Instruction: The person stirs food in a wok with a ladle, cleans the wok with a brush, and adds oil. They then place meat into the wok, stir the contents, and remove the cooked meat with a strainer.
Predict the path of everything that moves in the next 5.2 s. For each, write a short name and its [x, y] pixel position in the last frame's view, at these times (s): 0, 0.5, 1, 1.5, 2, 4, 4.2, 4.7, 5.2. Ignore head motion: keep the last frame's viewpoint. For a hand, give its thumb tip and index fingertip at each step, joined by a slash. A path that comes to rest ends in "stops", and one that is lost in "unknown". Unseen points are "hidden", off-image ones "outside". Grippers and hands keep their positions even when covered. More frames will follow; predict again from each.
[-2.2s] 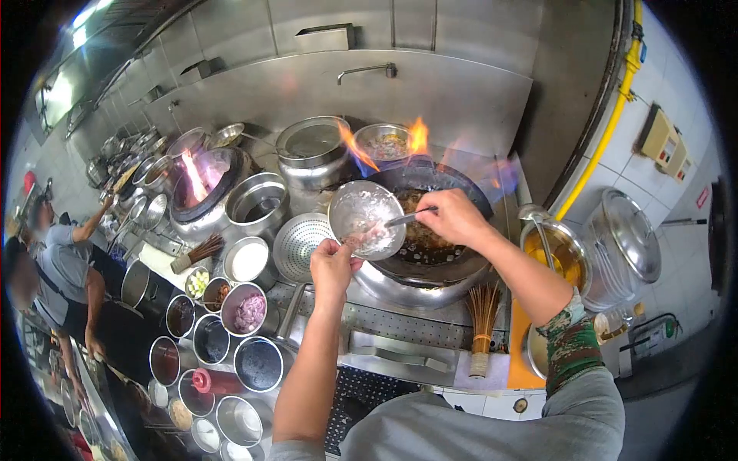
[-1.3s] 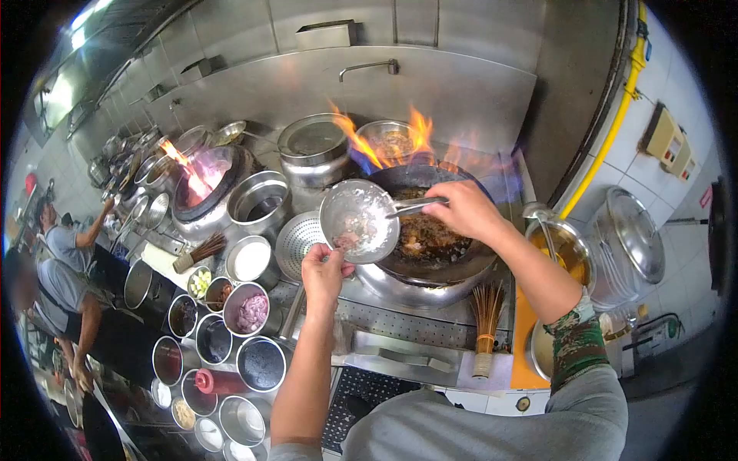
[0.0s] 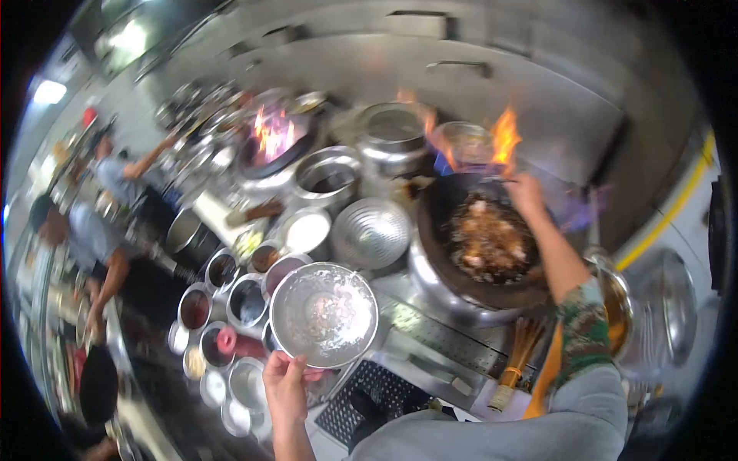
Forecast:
small steel mixing bowl: [324, 315] [192, 424] [164, 433] [132, 423] stops
small metal tongs: [496, 180] [448, 262] [391, 340] [344, 394] [334, 378] hidden hidden hidden hidden
long ladle with wooden handle: [596, 263] [596, 263] [596, 263] [596, 263] hidden [603, 288] [551, 236] [347, 179] [338, 183]
left hand: [301, 353]/[300, 359] [197, 459]/outside [166, 451]/[169, 450] outside outside [149, 454]/[129, 441] [216, 458]/[200, 427] outside [203, 416]/[200, 401]
right hand: [508, 187]/[514, 186] [565, 176]/[545, 169] [377, 398]/[361, 377] [355, 406]/[356, 406] [341, 386]/[342, 383] [592, 367]/[595, 357] [568, 363]/[569, 332] [354, 225]/[356, 215] [325, 181]/[329, 182]

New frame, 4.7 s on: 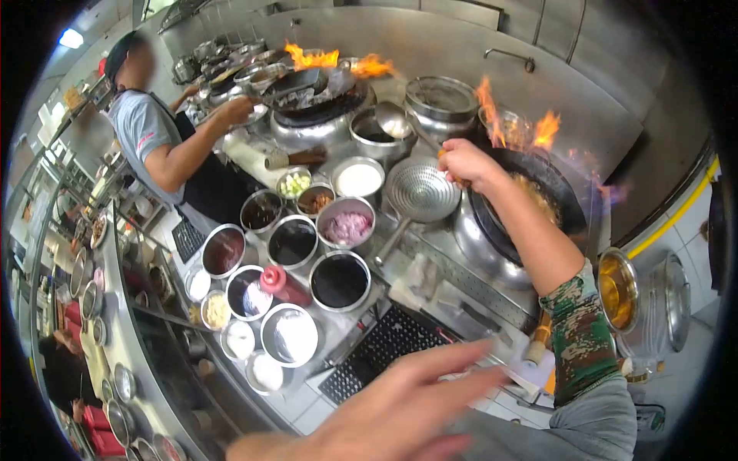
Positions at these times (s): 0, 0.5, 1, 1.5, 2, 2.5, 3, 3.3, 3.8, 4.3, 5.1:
long ladle with wooden handle: [415, 131] [396, 132] [454, 125] [595, 222] [606, 259] [591, 256] [621, 265] [625, 286] [632, 290] [623, 287] [623, 287]
left hand: [468, 437]/[493, 371] [242, 370]/[237, 352] [289, 350]/[287, 329] [543, 272]/[542, 252] [547, 265]/[539, 259] [546, 267]/[538, 260] [548, 265]/[540, 259] [549, 264]/[540, 259] [551, 264]/[542, 258] [554, 266]/[546, 260] outside
right hand: [441, 166]/[440, 159] [409, 124]/[411, 127] [509, 141]/[500, 143] [611, 251]/[610, 253] [606, 330]/[610, 304] [581, 340]/[591, 314] [606, 344]/[622, 319] [617, 351]/[629, 326] [629, 341]/[643, 323] [590, 347]/[598, 324] [477, 395]/[479, 405]

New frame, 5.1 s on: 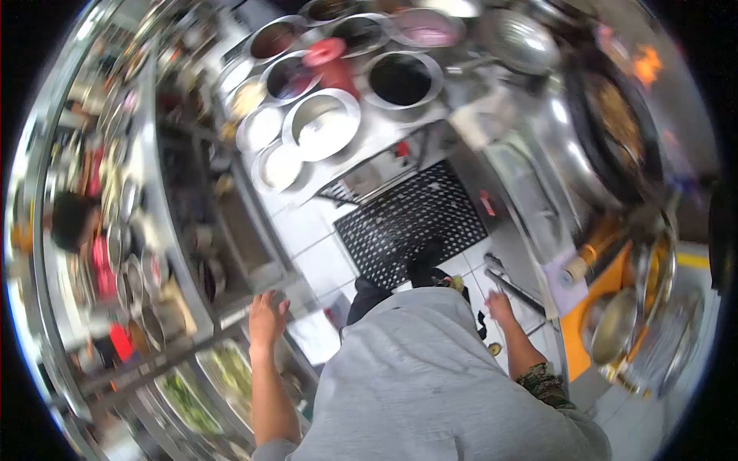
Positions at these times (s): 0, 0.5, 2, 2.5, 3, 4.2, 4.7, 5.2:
left hand: [291, 304]/[277, 292] [326, 374]/[328, 374] unknown
right hand: [491, 291]/[487, 305] [424, 241]/[425, 242] unknown

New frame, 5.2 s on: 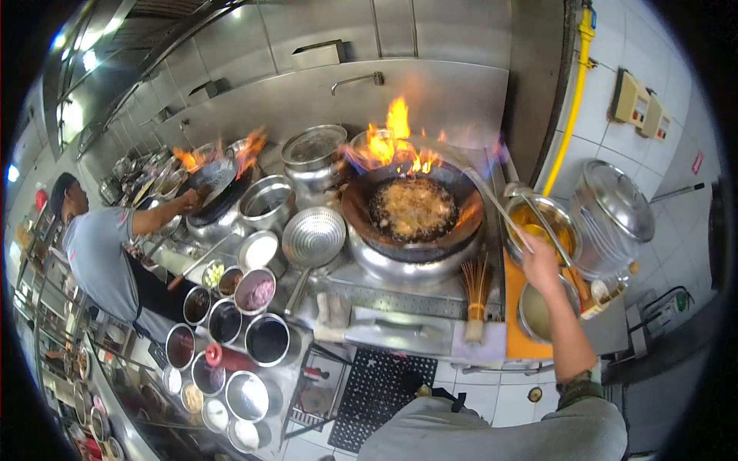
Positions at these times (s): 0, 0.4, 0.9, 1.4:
fine mesh skimmer: [435, 120] [393, 231] hidden hidden

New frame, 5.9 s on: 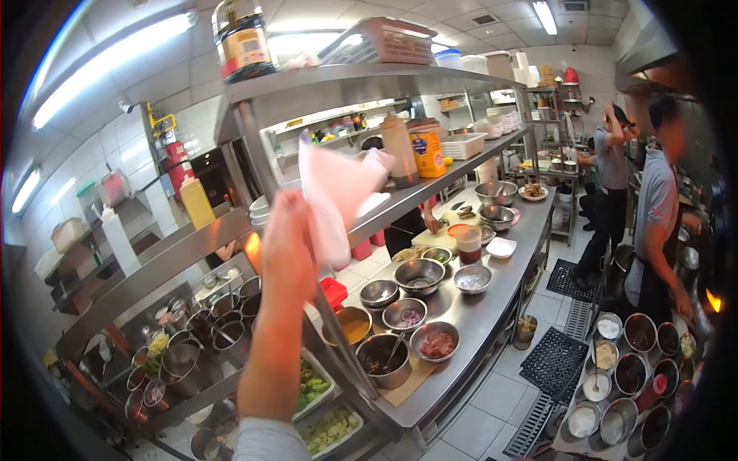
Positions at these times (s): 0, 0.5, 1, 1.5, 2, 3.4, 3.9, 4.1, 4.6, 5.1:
white paper towel: [337, 196] [359, 460] outside hidden hidden hidden hidden hidden hidden hidden
left hand: [292, 232]/[312, 210] [347, 459]/[357, 457] outside unknown
right hand: [515, 455]/[517, 446] outside/[358, 445] outside unknown

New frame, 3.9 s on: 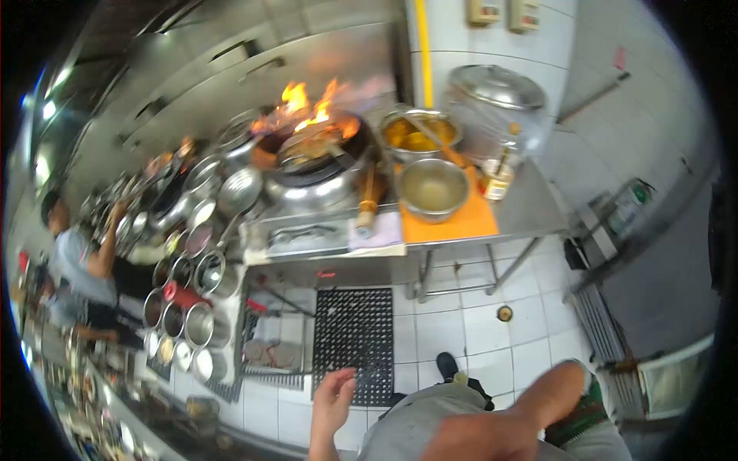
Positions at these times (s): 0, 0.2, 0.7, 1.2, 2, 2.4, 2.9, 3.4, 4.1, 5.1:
fine mesh skimmer: [310, 138] [310, 138] [310, 138] [310, 138] [310, 138] [310, 138] [310, 138] [310, 138] [328, 110] [314, 137]
white paper towel: hidden hidden [368, 371] [357, 403] [380, 397] [372, 392] [336, 389] [282, 392] [258, 376] [242, 361]
clear bottle with yellow label: [499, 171] [499, 171] [499, 171] [503, 165] [507, 169] [519, 163] stops
left hand: [353, 383]/[352, 373] [370, 386]/[370, 372] [371, 370]/[379, 373] [362, 393]/[370, 407] [391, 401]/[378, 392] [377, 400]/[375, 396] [342, 388]/[333, 383] [287, 394]/[284, 388] [258, 372]/[257, 370] [239, 358]/[239, 357]
right hand: outside outside [507, 219]/[504, 215] [501, 160]/[510, 164] [510, 158]/[515, 158] [529, 172]/[531, 172] [334, 384]/[331, 382] [285, 299]/[280, 291] [366, 131]/[366, 130] [347, 144]/[348, 145]

